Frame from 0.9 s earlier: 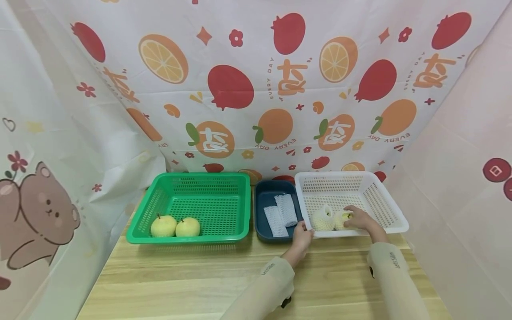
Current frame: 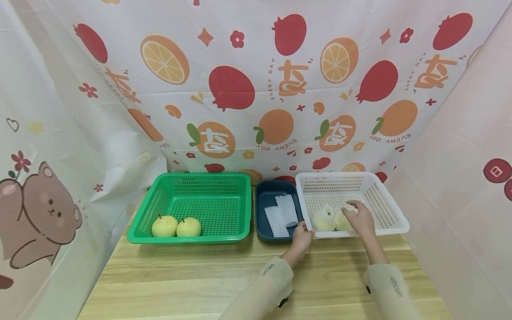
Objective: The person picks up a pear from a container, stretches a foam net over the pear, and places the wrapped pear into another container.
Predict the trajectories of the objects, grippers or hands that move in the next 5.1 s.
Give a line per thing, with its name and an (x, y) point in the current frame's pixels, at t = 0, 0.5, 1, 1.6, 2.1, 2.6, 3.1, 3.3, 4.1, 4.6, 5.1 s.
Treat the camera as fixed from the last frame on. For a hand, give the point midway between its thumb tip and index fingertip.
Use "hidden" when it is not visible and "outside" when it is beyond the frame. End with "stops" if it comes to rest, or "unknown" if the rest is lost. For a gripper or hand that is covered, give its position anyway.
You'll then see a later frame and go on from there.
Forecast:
yellow pear: (189, 228) (189, 228) (189, 228) (189, 228) (189, 228) (192, 226) (196, 226) (196, 226) (200, 212) (226, 212) (258, 237)
left hand: (298, 226) (284, 225) (235, 216) (173, 218) (171, 225) (179, 223) (182, 223) (182, 222) (184, 207) (210, 207) (243, 230)
right hand: (332, 207) (301, 220) (256, 231) (235, 232) (231, 231) (230, 232) (231, 231) (231, 231) (231, 231) (241, 220) (248, 232)

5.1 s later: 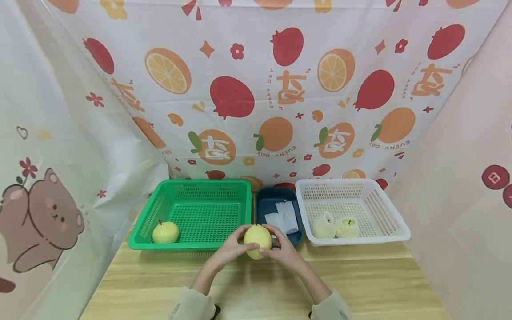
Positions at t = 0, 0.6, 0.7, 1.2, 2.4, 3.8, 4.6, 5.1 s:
yellow pear: (258, 242) (268, 254) (269, 256) (277, 267) stops
left hand: (242, 236) (251, 252) (253, 254) (262, 268) (268, 275) (246, 242) (248, 239) (248, 238)
right hand: (248, 237) (260, 249) (261, 251) (265, 265) (270, 272) (269, 267) (276, 245) (268, 235)

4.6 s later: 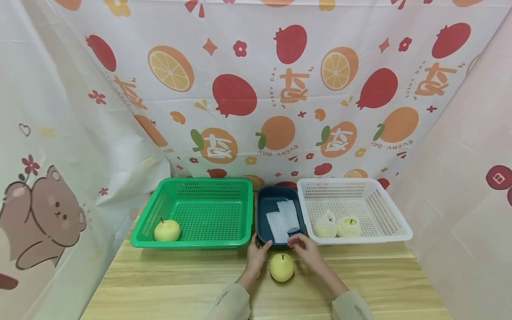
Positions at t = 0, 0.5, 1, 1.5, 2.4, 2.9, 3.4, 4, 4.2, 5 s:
white foam net sleeve: (278, 227) (278, 227) (277, 226) (276, 226) (277, 216) (283, 222) (284, 227) (281, 226) stops
left hand: (249, 237) (249, 237) (249, 237) (249, 237) (249, 237) (249, 237) (252, 243) (260, 247) (261, 246) (256, 233)
right hand: (277, 244) (270, 234) (267, 236) (270, 232) (270, 225) (275, 232) (275, 237) (271, 236) stops

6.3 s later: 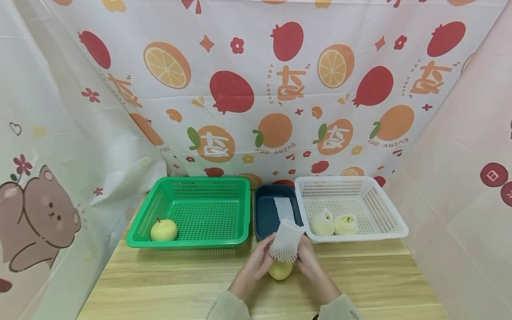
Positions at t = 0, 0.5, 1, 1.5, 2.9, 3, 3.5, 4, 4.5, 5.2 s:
white foam net sleeve: (286, 242) (282, 253) (281, 259) (281, 262) (279, 265) (279, 265) (280, 265) (280, 267) (279, 266) (279, 258)
left hand: (264, 236) (258, 245) (258, 251) (256, 253) (252, 259) (251, 259) (251, 258) (251, 261) (250, 261) (264, 260)
right hand: (276, 232) (277, 246) (277, 253) (276, 251) (277, 256) (277, 256) (278, 256) (279, 257) (281, 258) (279, 254)

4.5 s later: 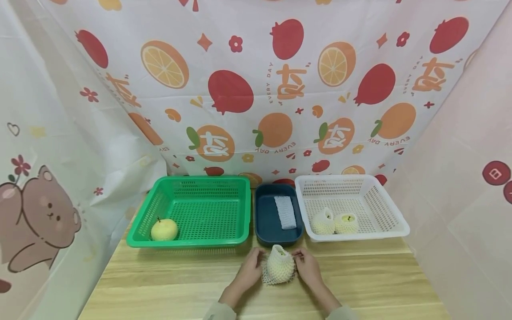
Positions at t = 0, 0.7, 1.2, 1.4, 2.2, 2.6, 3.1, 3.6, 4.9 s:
yellow pear: (280, 267) (280, 260) (274, 238) (273, 237) (272, 239) (277, 238) stops
white foam net sleeve: (279, 266) (279, 258) (274, 237) (273, 236) (272, 238) (277, 237) stops
left hand: (251, 260) (265, 259) (256, 237) stops
right hand: (281, 257) (279, 254) (276, 238) (274, 237) (273, 239) (271, 238) (272, 239) (270, 240) (272, 236)

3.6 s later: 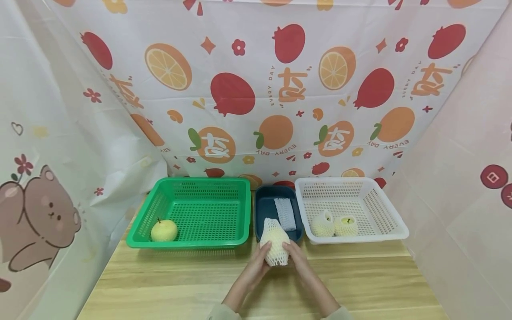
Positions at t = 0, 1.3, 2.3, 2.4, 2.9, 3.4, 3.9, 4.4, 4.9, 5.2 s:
yellow pear: (275, 243) (277, 241) (282, 243) (283, 244) (279, 250) (279, 247) (282, 247) (282, 244) (288, 242) (294, 238)
white foam net sleeve: (275, 242) (277, 241) (282, 242) (283, 243) (279, 249) (280, 246) (283, 246) (283, 242) (289, 240) (295, 237)
left hand: (256, 240) (255, 240) (261, 243) (260, 243) (261, 250) (264, 249) (267, 250) (267, 246) (272, 244) (276, 240)
right hand: (270, 242) (272, 238) (272, 242) (272, 242) (269, 248) (268, 244) (271, 247) (272, 242) (279, 239) (285, 234)

